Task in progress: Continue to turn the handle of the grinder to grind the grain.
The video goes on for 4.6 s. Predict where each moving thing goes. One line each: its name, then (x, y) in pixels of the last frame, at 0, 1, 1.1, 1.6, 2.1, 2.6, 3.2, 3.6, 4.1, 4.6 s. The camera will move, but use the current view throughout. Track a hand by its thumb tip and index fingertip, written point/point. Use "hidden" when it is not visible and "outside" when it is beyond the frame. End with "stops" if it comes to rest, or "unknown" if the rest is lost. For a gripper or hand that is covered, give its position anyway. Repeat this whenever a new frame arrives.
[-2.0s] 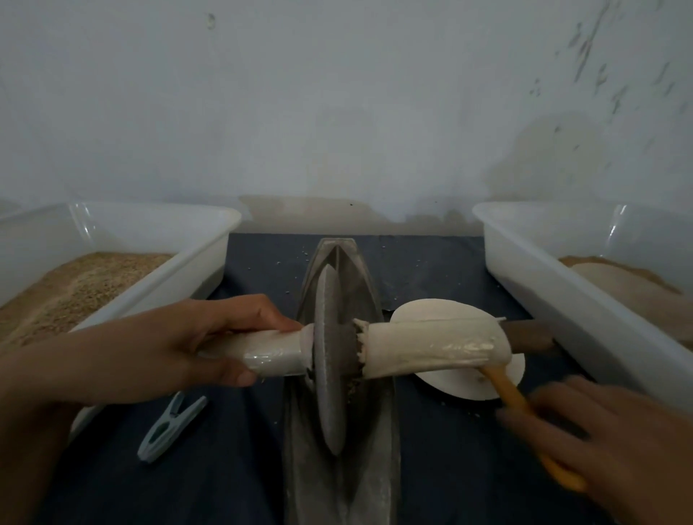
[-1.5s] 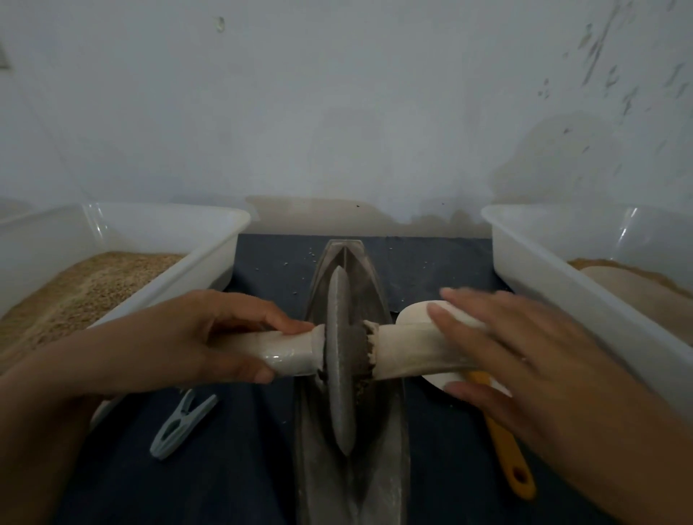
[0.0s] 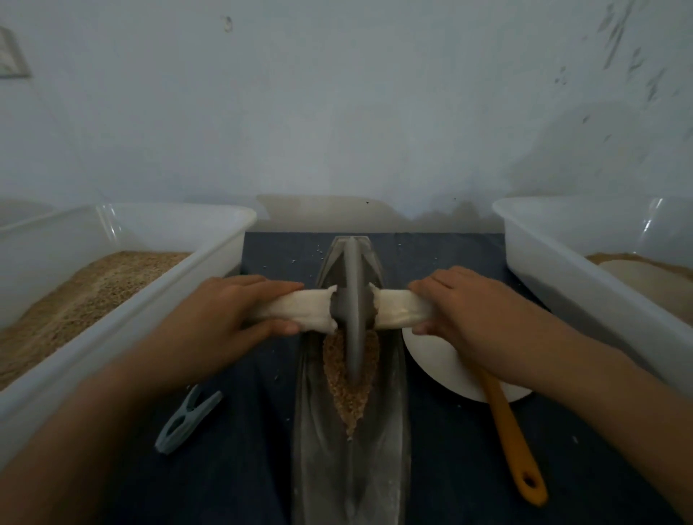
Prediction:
metal grinding wheel with white-wrapped handles: (354, 307) (349, 344) (352, 336) (350, 331) (355, 292) (354, 344) (349, 342) (354, 295) (351, 340) (354, 322)
left hand: (299, 331)/(315, 286) (283, 360)/(317, 320) (293, 350)/(318, 312) (298, 339)/(317, 315) (302, 312)/(305, 268) (287, 356)/(317, 325) (287, 355)/(317, 321) (300, 310)/(309, 262) (288, 351)/(315, 328) (293, 336)/(317, 305)
right hand: (397, 318)/(388, 282) (414, 359)/(420, 351) (412, 350)/(415, 340) (402, 340)/(398, 313) (404, 297)/(395, 259) (413, 358)/(415, 342) (408, 351)/(408, 327) (404, 302)/(392, 265) (408, 352)/(406, 331) (400, 326)/(398, 302)

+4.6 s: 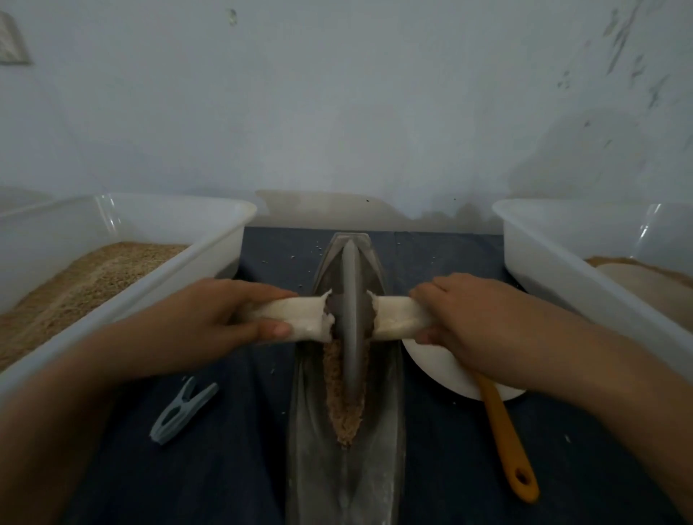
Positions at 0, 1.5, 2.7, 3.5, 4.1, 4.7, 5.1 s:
metal grinding wheel with white-wrapped handles: (352, 317) (354, 305) (351, 316) (352, 307) (358, 340) (352, 345) (354, 288)
left hand: (291, 329)/(315, 299) (301, 322)/(316, 273) (296, 331)/(312, 302) (303, 322)/(319, 279) (294, 345)/(321, 311) (281, 350)/(317, 311) (301, 299)/(306, 248)
right hand: (398, 322)/(396, 299) (399, 316)/(393, 285) (403, 317)/(390, 290) (400, 310)/(391, 284) (407, 349)/(405, 323) (398, 355)/(397, 321) (400, 292)/(393, 255)

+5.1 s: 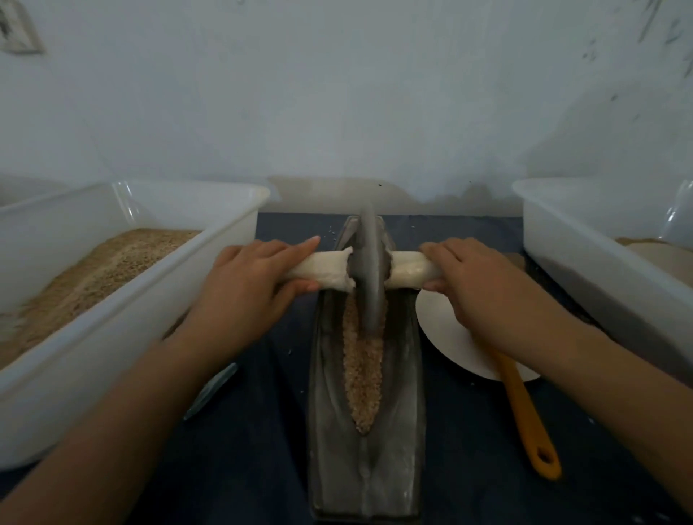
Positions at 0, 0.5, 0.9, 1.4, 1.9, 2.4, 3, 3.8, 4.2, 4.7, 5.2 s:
metal grinding wheel with white-wrapped handles: (370, 270) (366, 321) (370, 277) (366, 292) (366, 325) (371, 272) (365, 275) (368, 271) (371, 321) (374, 280) (365, 290)
left hand: (318, 280)/(322, 229) (300, 320)/(330, 286) (317, 292)/(327, 235) (314, 301)/(328, 256) (296, 332)/(331, 292) (320, 284)/(324, 231) (316, 287)/(322, 239) (317, 281)/(323, 236) (307, 321)/(333, 286) (320, 291)/(329, 241) (313, 303)/(328, 256)
right hand: (417, 273)/(410, 236) (419, 331)/(418, 303) (413, 286)/(410, 255) (420, 293)/(410, 271) (420, 336)/(420, 307) (416, 282)/(410, 248) (423, 278)/(409, 244) (409, 279)/(416, 263) (416, 339)/(443, 327) (407, 292)/(417, 278) (409, 294)/(417, 285)

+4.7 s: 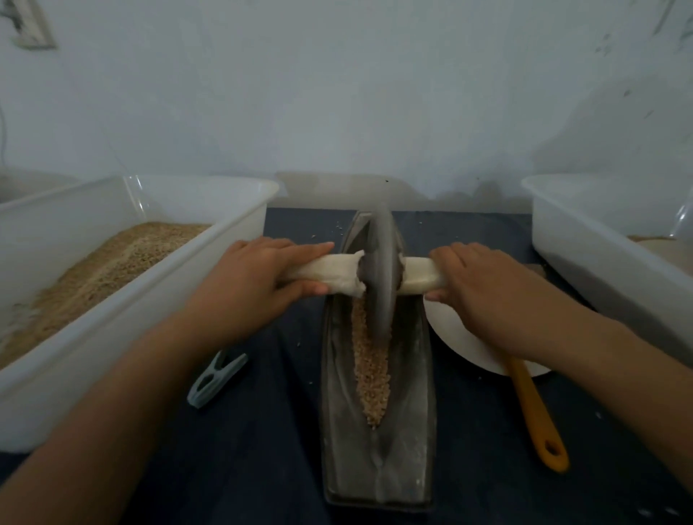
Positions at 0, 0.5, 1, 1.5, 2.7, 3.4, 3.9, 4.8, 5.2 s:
metal grinding wheel with white-wrapped handles: (382, 274) (373, 283) (372, 317) (378, 278) (374, 278) (372, 275) (384, 317) (379, 289) (378, 294)
left hand: (329, 284)/(338, 235) (323, 295)/(338, 250) (317, 317)/(344, 288) (327, 291)/(338, 241) (326, 286)/(338, 244) (326, 286)/(338, 242) (319, 314)/(350, 277) (324, 299)/(343, 256) (322, 307)/(345, 264)
right hand: (415, 286)/(425, 272) (417, 288)/(425, 279) (419, 331)/(442, 313) (413, 289)/(421, 272) (416, 282)/(425, 272) (416, 281)/(418, 262) (428, 339)/(466, 330) (419, 298)/(428, 285) (416, 310)/(428, 297)

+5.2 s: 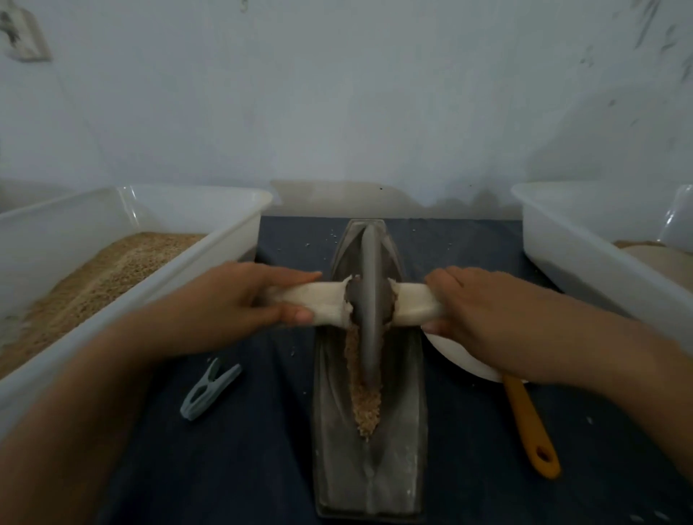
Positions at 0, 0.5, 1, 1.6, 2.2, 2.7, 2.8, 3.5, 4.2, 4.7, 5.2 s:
metal grinding wheel with white-wrapped handles: (370, 303) (372, 273) (371, 313) (367, 328) (364, 309) (367, 278) (369, 286) (369, 278) (368, 276) (366, 319) (367, 305)
left hand: (314, 316)/(338, 273) (320, 281)/(328, 232) (316, 324)/(340, 280) (301, 335)/(335, 299) (311, 318)/(337, 273) (321, 290)/(327, 237) (318, 298)/(332, 244) (320, 292)/(328, 237) (321, 288)/(328, 236) (303, 332)/(337, 294) (312, 321)/(337, 273)
right hand: (407, 318)/(420, 305) (410, 285)/(411, 254) (415, 325)/(422, 317) (417, 339)/(424, 325) (404, 317)/(405, 294) (406, 283)/(399, 250) (402, 293)/(400, 262) (406, 286)/(401, 250) (407, 282)/(401, 248) (409, 326)/(405, 302) (406, 315)/(401, 286)

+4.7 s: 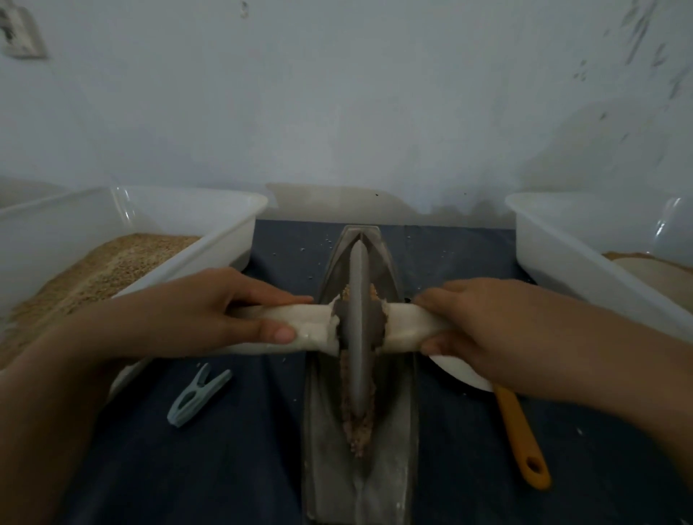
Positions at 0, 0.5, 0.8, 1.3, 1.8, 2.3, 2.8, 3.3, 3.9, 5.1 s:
metal grinding wheel with white-wrapped handles: (360, 327) (361, 312) (360, 324) (361, 317) (363, 280) (363, 325) (361, 317) (361, 280) (360, 306) (359, 319)
left hand: (295, 339)/(330, 301) (304, 328)/(331, 279) (296, 338)/(334, 296) (301, 332)/(330, 286) (312, 291)/(319, 241) (299, 340)/(334, 295) (301, 332)/(332, 286) (310, 292)/(319, 241) (311, 316)/(330, 273) (302, 331)/(330, 284)
right hand: (402, 334)/(399, 309) (400, 323)/(395, 294) (405, 334)/(399, 310) (402, 330)/(391, 298) (402, 289)/(395, 250) (409, 336)/(394, 307) (404, 330)/(388, 299) (402, 286)/(394, 237) (404, 310)/(386, 283) (403, 333)/(385, 297)

